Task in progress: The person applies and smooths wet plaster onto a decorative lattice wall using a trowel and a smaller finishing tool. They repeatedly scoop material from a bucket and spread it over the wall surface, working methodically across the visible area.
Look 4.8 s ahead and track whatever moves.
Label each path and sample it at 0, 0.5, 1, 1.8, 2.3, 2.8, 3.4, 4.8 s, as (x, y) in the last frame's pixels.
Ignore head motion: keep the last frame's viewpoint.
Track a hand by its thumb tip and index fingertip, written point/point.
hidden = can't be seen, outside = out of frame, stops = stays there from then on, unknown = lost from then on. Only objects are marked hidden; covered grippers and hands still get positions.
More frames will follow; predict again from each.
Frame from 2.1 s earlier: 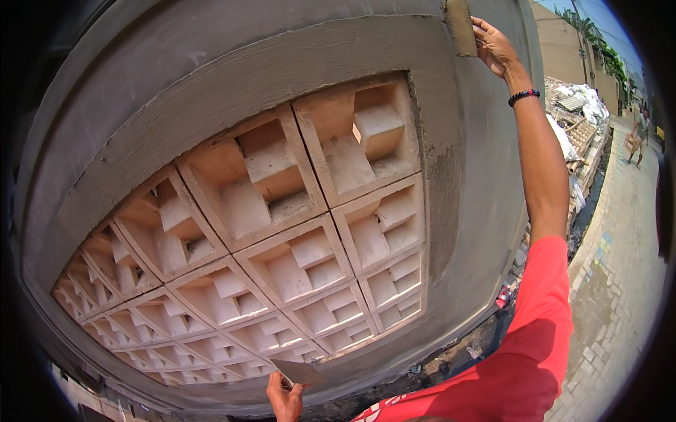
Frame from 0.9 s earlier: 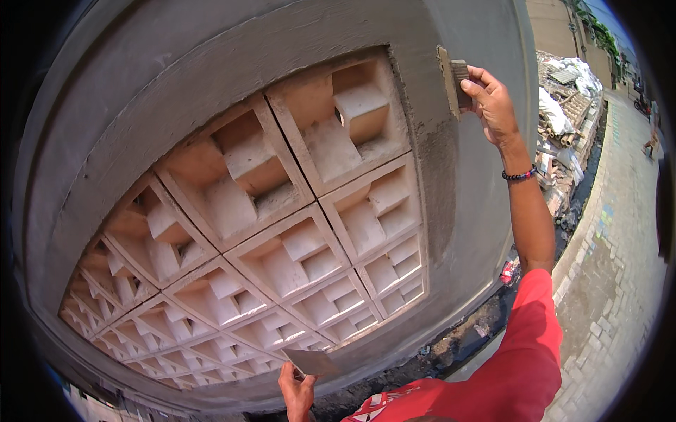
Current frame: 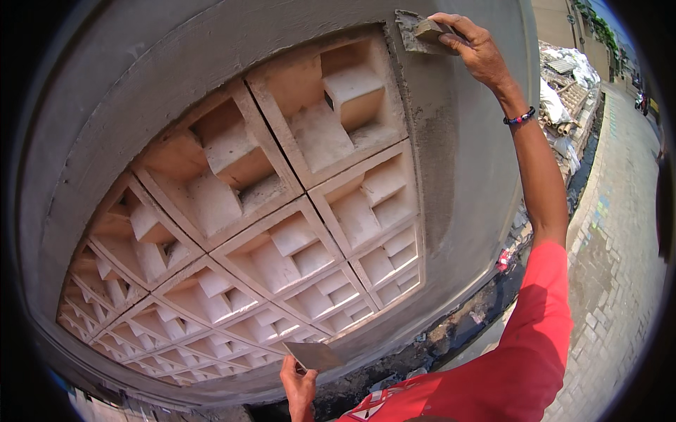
small wooden plastering float: (423, 32) (440, 19) (422, 92) (478, 100) (423, 99) (438, 34) (442, 13) (416, 114)
flat rectangular plastering trowel: (313, 357) (319, 352) (323, 355) (335, 344) (326, 351) (325, 352) (330, 352) (353, 343)
left hand: (317, 367)/(307, 361) (322, 362)/(313, 355) (327, 363)/(318, 356) (337, 354)/(330, 344) (329, 359)/(321, 350) (326, 362)/(320, 353) (332, 362)/(325, 351) (355, 354)/(347, 342)
right hand: (441, 41)/(428, 24) (453, 27)/(445, 9) (443, 96)/(428, 82) (493, 102)/(479, 90) (433, 110)/(436, 96) (450, 31)/(436, 14) (457, 20)/outside (440, 102)/(417, 91)

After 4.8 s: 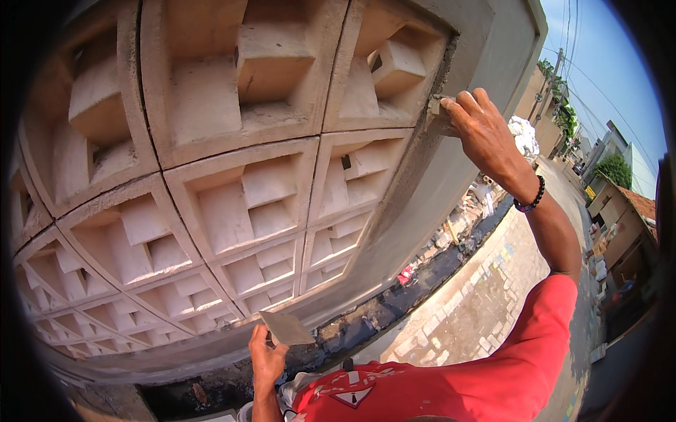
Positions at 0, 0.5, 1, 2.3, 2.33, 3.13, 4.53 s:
small wooden plastering float: (440, 114) (449, 84) (492, 74) (384, 230) (378, 236) (309, 292) (288, 333)
flat rectangular plastering trowel: (286, 328) (287, 329) (281, 331) (262, 317) (262, 317) (270, 319) (225, 330)
left hand: (288, 340)/(279, 327) (287, 342)/(280, 328) (282, 342)/(275, 330) (275, 330)/(256, 317) (276, 328)/(256, 315) (288, 327)/(267, 319) (237, 342)/(214, 329)
right hand: (466, 115)/(452, 98) (475, 92)/(459, 72) (504, 82)/(505, 65) (408, 234)/(380, 209) (403, 240)/(374, 215) (316, 317)/(326, 283) (304, 321)/(279, 313)

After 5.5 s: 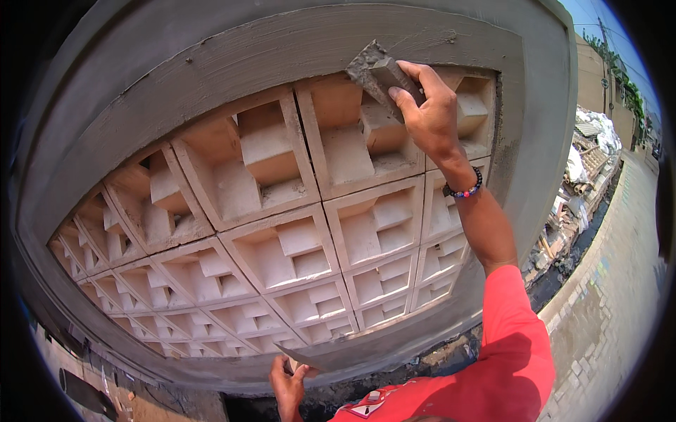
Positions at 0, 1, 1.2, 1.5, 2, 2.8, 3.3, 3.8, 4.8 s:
small wooden plastering float: (380, 78) (501, 41) (424, 36) (253, 36) (99, 139) (99, 159) (258, 357) (329, 369) (415, 370)
flat rectangular plastering trowel: (297, 360) (306, 363) (303, 368) (296, 386) (276, 411) (268, 414) (270, 420) outside outside
left hand: (307, 367)/(292, 360) (318, 369)/(300, 363) (315, 373)/(297, 367) (304, 390)/(286, 385) (289, 411)/(271, 411) (280, 413)/(265, 414) outside/(265, 421) outside outside
right hand: (412, 80)/(417, 61) (494, 44)/(505, 41) (427, 37)/(442, 28) (246, 40)/(269, 14) (98, 143)/(99, 127) (101, 164)/(95, 148) (261, 354)/(249, 344) (413, 354)/(411, 349) (409, 372)/(406, 367)

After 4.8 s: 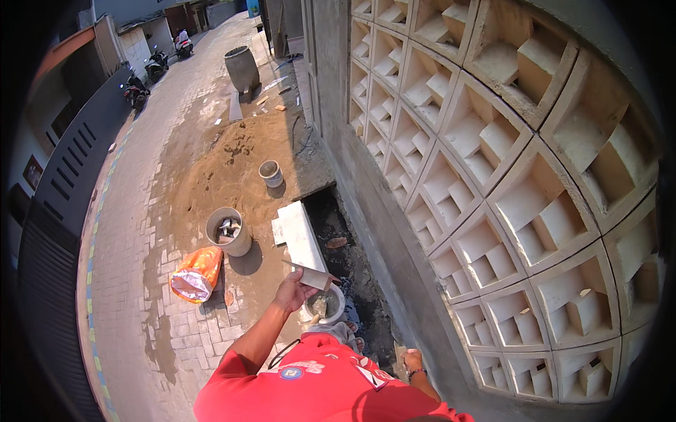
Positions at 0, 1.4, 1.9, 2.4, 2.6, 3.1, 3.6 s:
small wooden plastering float: (401, 361) (384, 330) (308, 330) (290, 332) (296, 337) (314, 355) (314, 304)
flat rectangular plastering trowel: (312, 276) (262, 278) (238, 288) (233, 286) (239, 290) (253, 310) (229, 281)
left hand: (298, 267)/(311, 269) (253, 276)/(261, 275) (233, 283)/(239, 284) (226, 282)/(233, 283) (233, 285)/(240, 286) (246, 306)/(252, 308) (223, 281)/(230, 279)
right hand: (399, 355)/(405, 352) (383, 328)/(390, 324) (307, 331)/(316, 328) (288, 331)/(298, 328) (295, 336)/(305, 333) (314, 360)/(320, 356) (314, 310)/(318, 304)

